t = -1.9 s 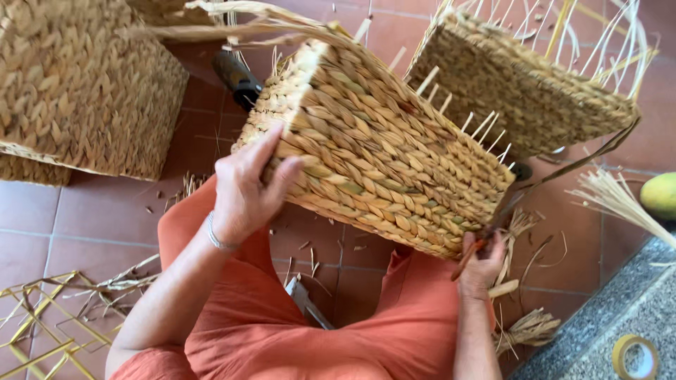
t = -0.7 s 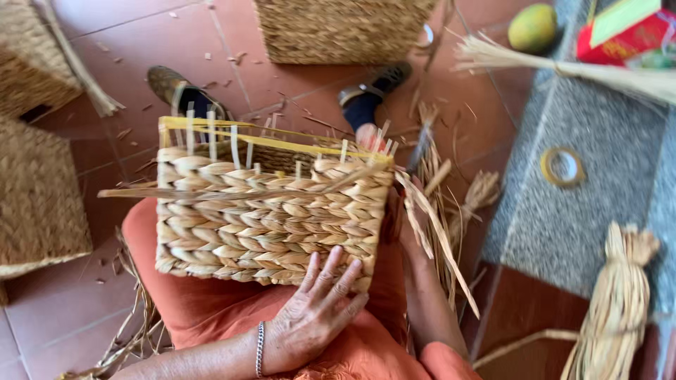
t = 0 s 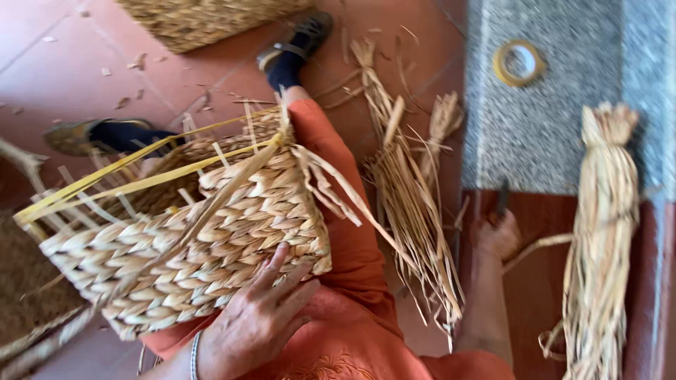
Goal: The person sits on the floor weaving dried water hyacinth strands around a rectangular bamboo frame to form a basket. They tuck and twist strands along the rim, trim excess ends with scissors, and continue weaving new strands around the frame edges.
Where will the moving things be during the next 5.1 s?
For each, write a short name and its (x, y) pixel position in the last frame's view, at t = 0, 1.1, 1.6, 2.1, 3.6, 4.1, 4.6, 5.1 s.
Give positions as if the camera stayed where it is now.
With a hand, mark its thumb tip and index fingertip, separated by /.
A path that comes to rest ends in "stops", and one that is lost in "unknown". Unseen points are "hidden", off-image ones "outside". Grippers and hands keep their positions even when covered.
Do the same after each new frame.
woven basket with yellow rim frame: (190, 232) (178, 204) (175, 206) (171, 203) (166, 199) (183, 199) (249, 150) (281, 115)
orange-handled scissors: (499, 211) (465, 206) stops
left hand: (301, 319)/(310, 283) (258, 185)/(241, 165) (257, 122)/(243, 118) (263, 174)/(263, 143) (227, 162)/(208, 123) (215, 145)/(208, 131) outside (107, 284)/(109, 274)
right hand: (484, 203)/(505, 196) (292, 122)/(281, 111) (288, 124)/(273, 110) (255, 121)/(247, 107) (248, 115)/(235, 112) (252, 113)/(242, 105) (293, 56)/(285, 45) (305, 11)/(303, 2)

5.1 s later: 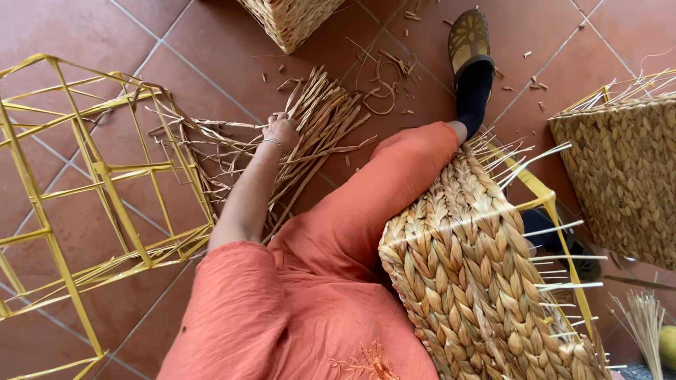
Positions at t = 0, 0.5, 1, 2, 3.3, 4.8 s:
woven basket with yellow rim frame: (486, 274) (484, 275) (473, 289) (495, 345) (489, 336) (481, 327)
dried water hyacinth strand: hidden hidden (392, 64) (531, 310) (468, 341) (527, 268)
left hand: (303, 129)/(309, 122) (311, 133)/(300, 113) (338, 98)/(347, 89) (557, 372)/outside (533, 363)/(550, 362) (525, 336)/(544, 339)
right hand: (609, 336)/(617, 334) (603, 336)/(611, 337) (607, 365)/(615, 369) outside outside (561, 377)/outside

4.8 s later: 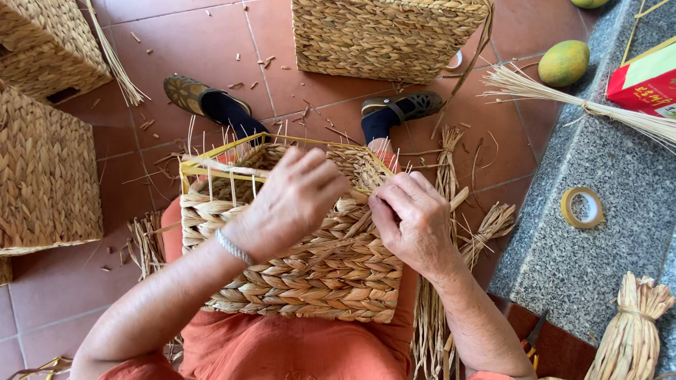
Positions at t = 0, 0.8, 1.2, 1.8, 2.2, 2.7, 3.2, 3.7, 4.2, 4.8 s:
woven basket with yellow rim frame: (290, 237) (291, 232) (292, 234) (293, 236) (295, 226) (293, 219) (290, 235) (290, 232) (290, 223) (292, 221)
dried water hyacinth strand: (259, 173) (278, 215) (312, 214) (276, 149) (394, 139) (379, 131) (420, 141) (473, 177) (411, 240) (334, 196)
left hand: (334, 202)/(338, 191) (319, 260)/(322, 221) (299, 262)/(314, 224) (330, 202)/(339, 167) (343, 224)/(359, 200) (320, 246)/(346, 210) (341, 205)/(352, 205) (348, 215)/(358, 217) (336, 181)/(329, 187) (318, 160)/(316, 146)
right hand: (377, 196)/(379, 198) (362, 193)/(355, 187) (369, 228)/(353, 205) (364, 211)/(370, 201) (366, 222)/(367, 210) (365, 225)/(363, 220) (360, 252)/(358, 237) (369, 243)/(369, 231) (369, 223)/(370, 212) (369, 221)/(360, 206)

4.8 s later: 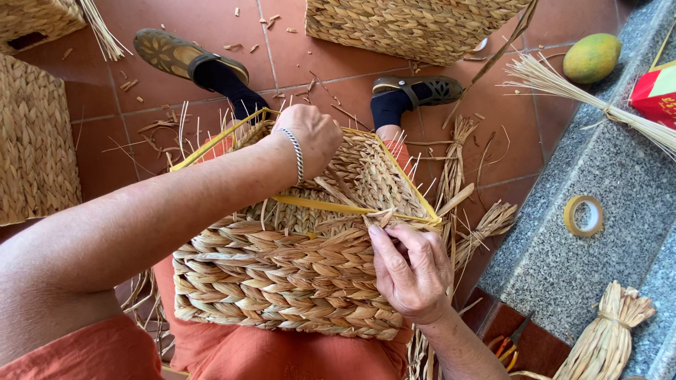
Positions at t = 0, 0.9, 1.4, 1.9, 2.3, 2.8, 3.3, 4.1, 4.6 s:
dried water hyacinth strand: (338, 193) (311, 194) (316, 193) (334, 199) (317, 201) (317, 199) (321, 201) (326, 199) (326, 196)
left hand: (324, 153)/(322, 137) (356, 210)/(370, 217) (364, 191)/(356, 196) (352, 187)/(355, 185) (351, 209)/(366, 212) (367, 217)/(382, 216) (365, 214)/(371, 218) (331, 201)/(327, 205) (310, 212)/(311, 203)
right hand: (381, 238)/(375, 226) (381, 236)/(385, 221) (368, 241)/(388, 229) (380, 241)/(394, 236) (377, 226)/(383, 218) (384, 220)/(383, 214) (373, 233)/(378, 215) (387, 227)/(406, 207) (388, 220)/(408, 199)

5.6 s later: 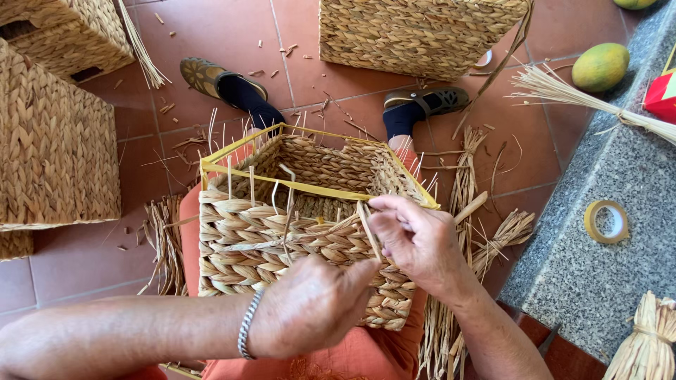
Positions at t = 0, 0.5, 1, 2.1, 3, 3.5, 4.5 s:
dried water hyacinth strand: (371, 237) (373, 317) (367, 226) (370, 209) hidden hidden hidden
left hand: (363, 297)/(362, 279) (338, 320)/(350, 300) (344, 262)/(351, 235) (337, 213)/(342, 197) (345, 200)/(343, 201) (349, 209)/(362, 207) (390, 215)/(407, 207)
right hand: (372, 222)/(372, 204) (396, 216)/(401, 207) (396, 208)/(402, 203) (399, 223)/(413, 221) (387, 236)/(405, 236) (385, 238)/(402, 238) (382, 239)/(394, 218)

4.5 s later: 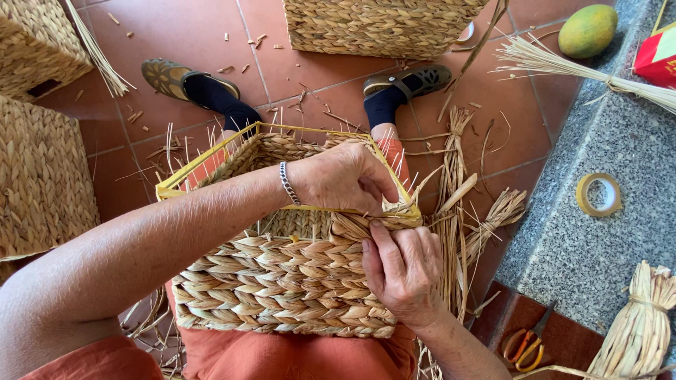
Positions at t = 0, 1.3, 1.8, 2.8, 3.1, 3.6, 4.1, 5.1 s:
left hand: (374, 212)/(391, 202) (351, 208)/(359, 202) (348, 201)/(346, 199) (338, 213)/(358, 189) (346, 237)/(368, 210) (348, 243)/(362, 224) (359, 214)/(358, 208) (366, 217)/(390, 209)
right hand: (367, 240)/(376, 218) (364, 221)/(381, 198) (372, 250)/(391, 257) (381, 245)/(390, 235) (381, 227)/(390, 220) (391, 227)/(404, 229) (387, 242)/(406, 256) (418, 243)/(431, 247)

